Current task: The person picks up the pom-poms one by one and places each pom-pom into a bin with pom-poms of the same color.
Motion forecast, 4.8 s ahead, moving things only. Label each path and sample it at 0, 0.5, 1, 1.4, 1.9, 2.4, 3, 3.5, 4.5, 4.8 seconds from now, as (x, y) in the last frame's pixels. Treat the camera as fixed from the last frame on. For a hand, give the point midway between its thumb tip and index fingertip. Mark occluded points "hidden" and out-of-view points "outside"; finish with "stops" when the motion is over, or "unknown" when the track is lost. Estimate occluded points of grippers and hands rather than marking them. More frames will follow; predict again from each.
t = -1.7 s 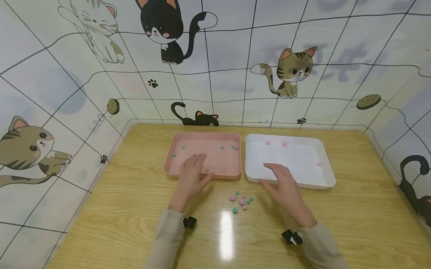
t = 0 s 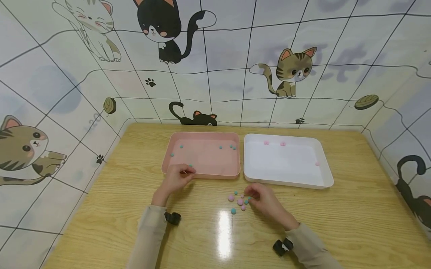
small teal pom-pom: (249, 199) (249, 198) (248, 199) (248, 195) hidden hidden hidden hidden hidden (197, 168)
right hand: (250, 198) (250, 199) (249, 200) (249, 195) (242, 181) (232, 166) (219, 160) (213, 152) (211, 147) (212, 146)

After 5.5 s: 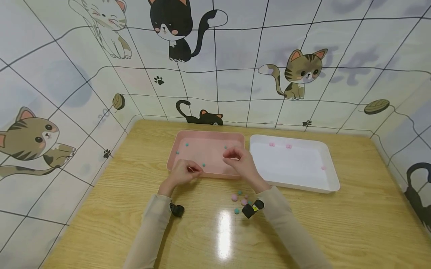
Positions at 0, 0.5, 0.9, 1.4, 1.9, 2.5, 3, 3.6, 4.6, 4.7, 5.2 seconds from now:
right hand: (226, 157) (237, 174) (244, 185) (248, 196) (249, 201) (250, 204) (250, 203) (245, 186) (229, 154) (228, 152) (221, 147)

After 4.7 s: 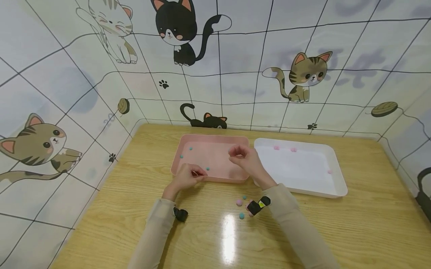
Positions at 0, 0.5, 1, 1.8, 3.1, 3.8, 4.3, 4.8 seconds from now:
right hand: (232, 155) (225, 150) (222, 148) (225, 151) (240, 185) (242, 197) stops

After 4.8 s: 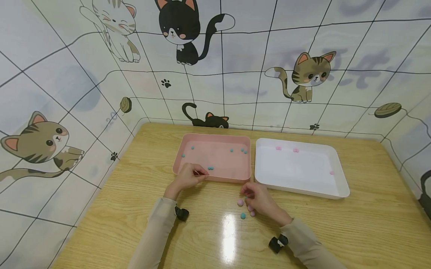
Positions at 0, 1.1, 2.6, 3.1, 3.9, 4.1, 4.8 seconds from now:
small teal pom-pom: (246, 197) hidden (221, 169) hidden hidden hidden hidden
right hand: (246, 198) (241, 174) (226, 156) (231, 163) (239, 194) (239, 200) (242, 216)

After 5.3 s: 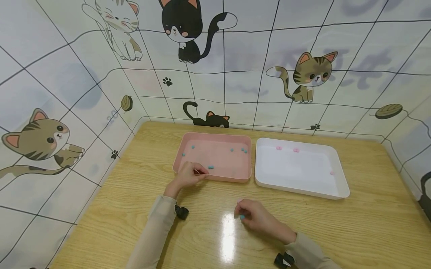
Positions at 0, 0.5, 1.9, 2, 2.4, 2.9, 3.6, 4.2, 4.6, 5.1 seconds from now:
large teal pom-pom: (242, 217) (241, 204) (231, 160) (219, 164) stops
left hand: (210, 176) (210, 176) (210, 175) (211, 176) (210, 176) (210, 176) (211, 176) (212, 173) (220, 171) (236, 181)
right hand: (242, 218) (241, 204) (231, 161) (231, 160) (234, 160) (239, 160) (252, 164) (270, 168) (283, 172) (292, 181)

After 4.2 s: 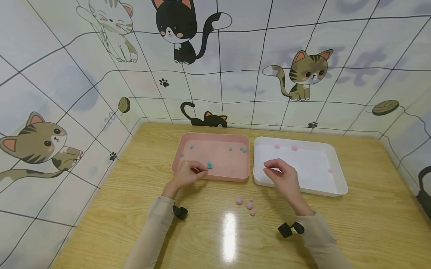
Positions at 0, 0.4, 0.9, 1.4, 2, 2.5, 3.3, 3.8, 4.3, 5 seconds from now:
large pink pom-pom: (239, 201) (239, 201) (239, 201) (239, 201) (239, 201) (239, 201) (245, 200) (251, 193) (258, 171) (276, 150)
left hand: (210, 172) (218, 171) (234, 180) (244, 192) (248, 199) (246, 200) (252, 200) (257, 192) (264, 170) (283, 148)
right hand: (268, 167) (281, 171) (289, 180) (304, 182) (309, 187) (310, 191) (311, 191) (311, 191) (311, 190) (312, 187)

